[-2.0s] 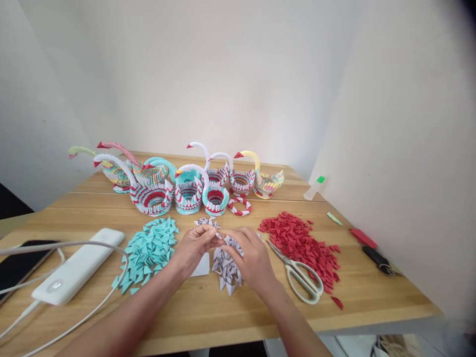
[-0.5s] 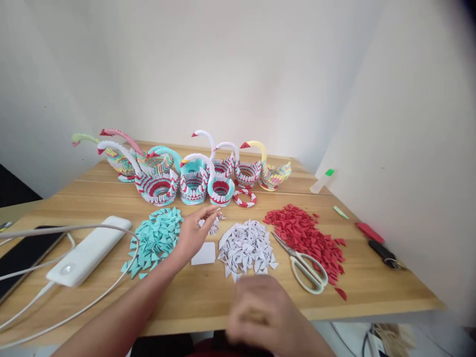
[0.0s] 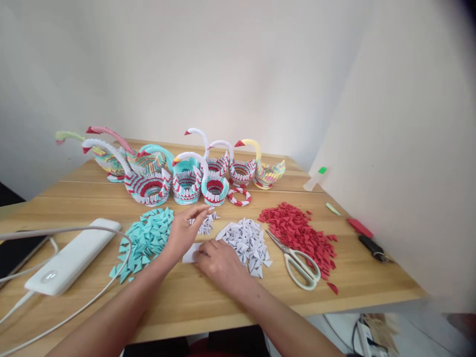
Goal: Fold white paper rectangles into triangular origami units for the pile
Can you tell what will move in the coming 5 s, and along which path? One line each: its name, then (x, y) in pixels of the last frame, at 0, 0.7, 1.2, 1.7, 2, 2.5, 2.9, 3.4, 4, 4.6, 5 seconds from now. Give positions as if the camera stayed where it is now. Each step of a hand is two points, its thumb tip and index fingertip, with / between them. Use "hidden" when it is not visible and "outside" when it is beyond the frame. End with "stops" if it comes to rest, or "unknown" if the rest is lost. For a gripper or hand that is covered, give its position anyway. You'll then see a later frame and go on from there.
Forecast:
white folded paper triangle: (211, 209) (217, 212) (217, 211) (218, 214) (226, 233) (216, 210) (203, 211) hidden hidden hidden hidden
white paper rectangle: (190, 254) (190, 254) (190, 254) (190, 254) (190, 254) (190, 254) (190, 254) (190, 254) (190, 254) (197, 255) (212, 238)
left hand: (210, 212)/(212, 207) (216, 217)/(218, 215) (215, 218)/(219, 216) (217, 218)/(220, 217) (229, 234)/(231, 227) (213, 215)/(215, 218) (203, 212)/(203, 214) (217, 227)/(222, 212) (211, 217)/(215, 212) (213, 220)/(214, 216) (209, 210)/(216, 215)
right hand: (200, 259)/(201, 259) (256, 236)/(252, 233) (256, 237)/(255, 237) (257, 238)/(256, 242) (248, 234)/(249, 238) (229, 214)/(222, 209) (201, 266)/(201, 255) (202, 258)/(203, 263) (202, 259)/(204, 265) (204, 259)/(204, 265) (220, 236)/(213, 233)

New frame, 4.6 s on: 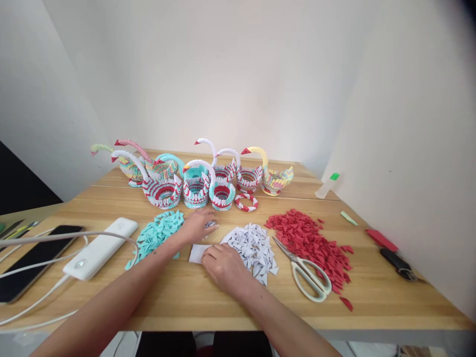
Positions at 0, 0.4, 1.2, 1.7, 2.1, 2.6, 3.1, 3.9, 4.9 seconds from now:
white paper rectangle: (198, 254) (208, 235) (201, 217) (210, 219) (208, 221) stops
left hand: (216, 224)/(218, 220) (210, 212)/(218, 218) (208, 220)/(214, 227) (216, 229)/(218, 228) (217, 229)/(218, 235) (220, 233)/(218, 239) (215, 226)/(215, 230) (216, 227)/(215, 235) (215, 229)/(214, 236)
right hand: (206, 260)/(207, 266) (221, 238)/(215, 234) (223, 224)/(223, 230) (226, 227)/(225, 218) (226, 226)/(223, 221) (226, 227)/(223, 224) (223, 231)/(219, 218) (220, 233)/(216, 219) (222, 232)/(218, 233)

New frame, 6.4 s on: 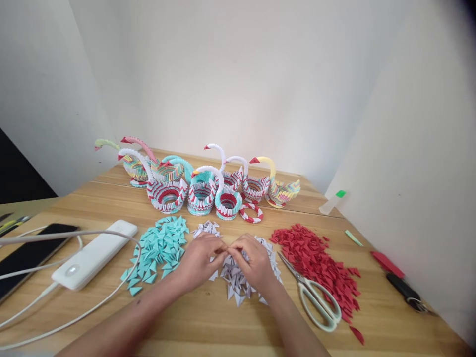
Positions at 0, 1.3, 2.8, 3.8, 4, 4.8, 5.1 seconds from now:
white paper rectangle: (225, 252) hidden hidden (228, 247) (226, 250) (229, 242) (228, 241)
left hand: (227, 250)/(225, 258) (229, 251)/(223, 262) (229, 246)/(223, 255) (228, 248)/(224, 256) (228, 248)/(223, 257) (229, 243)/(224, 252) (228, 242)/(226, 248)
right hand: (232, 249)/(230, 252) (234, 247)/(233, 255) (237, 244)/(234, 250) (235, 246)/(231, 247) (233, 246)/(231, 251) (236, 244)/(230, 240) (237, 244)/(230, 243)

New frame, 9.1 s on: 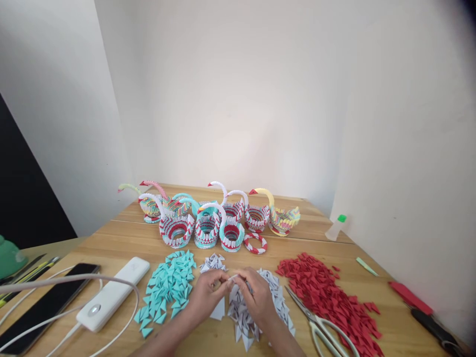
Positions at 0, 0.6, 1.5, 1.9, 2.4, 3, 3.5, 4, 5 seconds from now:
white paper rectangle: (231, 280) (231, 280) (231, 278) (232, 278) (231, 277) (230, 279) (221, 260) (225, 266) (225, 269)
left hand: (231, 280)/(229, 289) (231, 282)/(228, 292) (230, 278)/(227, 289) (229, 277)/(226, 288) (229, 277)/(227, 286) (228, 274)/(228, 283) (220, 264)/(220, 262) (225, 269)/(225, 278) (225, 273)/(226, 283)
right hand: (238, 278)/(233, 276) (237, 278)/(235, 284) (239, 276)/(235, 281) (240, 276)/(237, 281) (240, 277)/(237, 282) (236, 273)/(233, 277) (233, 270)/(224, 261) (235, 275)/(227, 277) (232, 269)/(234, 275)

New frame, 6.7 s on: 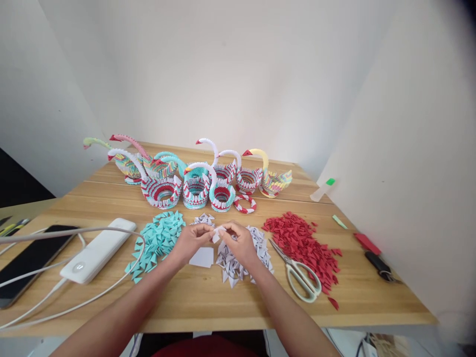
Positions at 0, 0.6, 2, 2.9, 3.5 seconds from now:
white paper rectangle: (217, 234) (213, 237) (215, 237) (217, 225) (217, 224)

